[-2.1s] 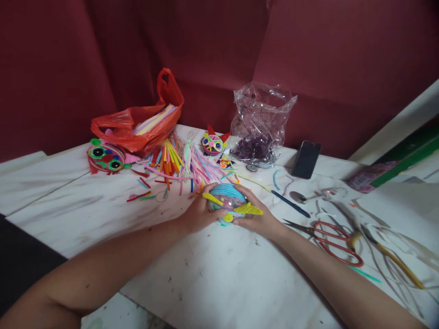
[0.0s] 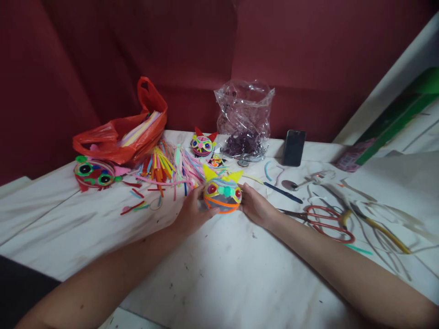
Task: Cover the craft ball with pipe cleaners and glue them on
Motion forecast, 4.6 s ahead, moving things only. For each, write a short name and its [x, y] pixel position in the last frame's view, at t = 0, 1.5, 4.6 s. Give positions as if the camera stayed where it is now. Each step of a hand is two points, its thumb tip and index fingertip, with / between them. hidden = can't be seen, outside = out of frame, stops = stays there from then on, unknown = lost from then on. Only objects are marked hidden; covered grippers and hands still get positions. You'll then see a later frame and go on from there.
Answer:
left hand: [218, 209]/[208, 186] [216, 205]/[208, 194] [208, 201]/[203, 184]
right hand: [242, 184]/[228, 186] [236, 191]/[226, 189] [278, 171]/[282, 168]

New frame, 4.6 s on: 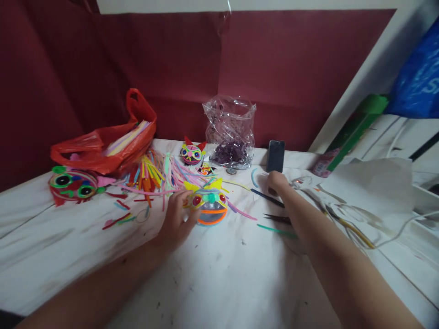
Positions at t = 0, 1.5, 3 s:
pipe-cleaner craft ball with yellow ears: [209, 206] [216, 223] [217, 232]
light blue pipe cleaner: [253, 176] [241, 169] [218, 271]
left hand: [198, 210]/[193, 193] [214, 242]/[211, 216] [220, 274]/[207, 269]
right hand: [264, 179]/[267, 175] [245, 175]/[246, 175] [252, 290]/[257, 311]

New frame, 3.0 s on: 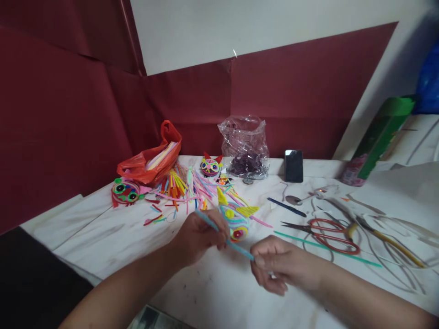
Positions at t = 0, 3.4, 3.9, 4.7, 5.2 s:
pipe-cleaner craft ball with yellow ears: [233, 226] [233, 226] [233, 226] [241, 228] [242, 229]
light blue pipe cleaner: [225, 237] [294, 279] hidden hidden hidden
left hand: [227, 239]/[220, 241] [223, 267]/[213, 282] [237, 221]/[228, 207] [244, 253]/[237, 214] [233, 230]/[239, 217]
right hand: [253, 259]/[261, 284] [338, 261]/[323, 279] [260, 206]/[261, 214] [252, 230]/[250, 236] [251, 232]/[250, 239]

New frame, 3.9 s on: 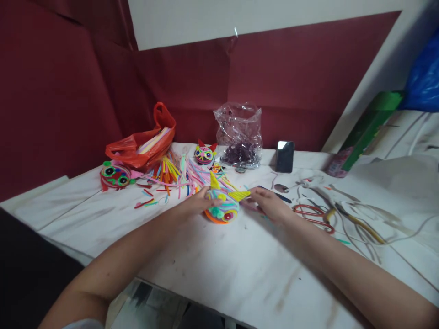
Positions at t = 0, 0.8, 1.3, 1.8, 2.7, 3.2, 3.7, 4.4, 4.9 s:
pipe-cleaner craft ball with yellow ears: [222, 207] [229, 209] [230, 209] [230, 210] [230, 207] stops
left hand: [226, 203]/[218, 191] [231, 233]/[227, 198] [222, 211]/[228, 199] [226, 211]/[230, 201] [219, 204]/[220, 195] [219, 204]/[219, 195] [216, 201]/[216, 192] [214, 200]/[215, 191] [212, 198]/[213, 189]
right hand: [249, 190]/[249, 198] [240, 211]/[237, 216] [238, 213]/[237, 219] [238, 213]/[238, 221] [245, 212]/[249, 216] [245, 207]/[247, 212] [247, 205]/[248, 209] [247, 211]/[247, 210] [242, 210]/[244, 211]

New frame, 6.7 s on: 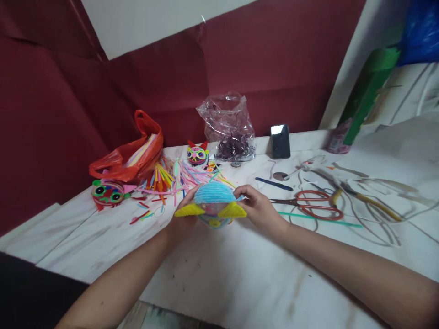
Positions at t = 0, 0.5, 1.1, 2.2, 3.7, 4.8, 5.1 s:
left hand: [198, 199]/[204, 186] [186, 191]/[183, 183] [216, 200]/[218, 198] [215, 197]/[216, 199] stops
right hand: [233, 203]/[235, 197] [233, 201]/[238, 206] [244, 189]/[244, 186] [223, 203]/[216, 202] [220, 198]/[221, 204] stops

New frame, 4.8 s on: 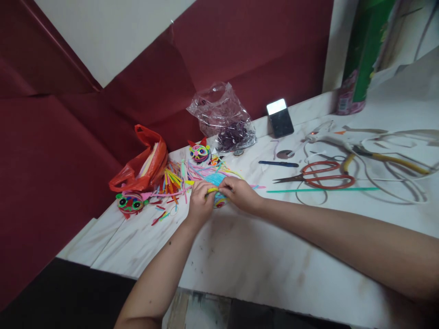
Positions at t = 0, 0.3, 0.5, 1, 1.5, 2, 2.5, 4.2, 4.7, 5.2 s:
long pink pipe cleaner: [163, 195] [163, 195] [163, 195] [163, 195] [163, 195] [163, 195] hidden [173, 200] stops
left hand: [215, 189]/[218, 192] [215, 189]/[218, 192] [215, 189]/[218, 192] [216, 189]/[219, 191] [215, 190]/[217, 189] [212, 191]/[214, 184] [176, 190]/[170, 179] [216, 196]/[211, 183] [214, 193]/[211, 183] [213, 191]/[209, 185]
right hand: [219, 190]/[220, 194] [220, 189]/[220, 194] [220, 190]/[220, 194] [220, 190]/[220, 194] [220, 191]/[220, 195] [220, 192]/[221, 196] [231, 190]/[224, 179] [254, 169]/[255, 161] unknown

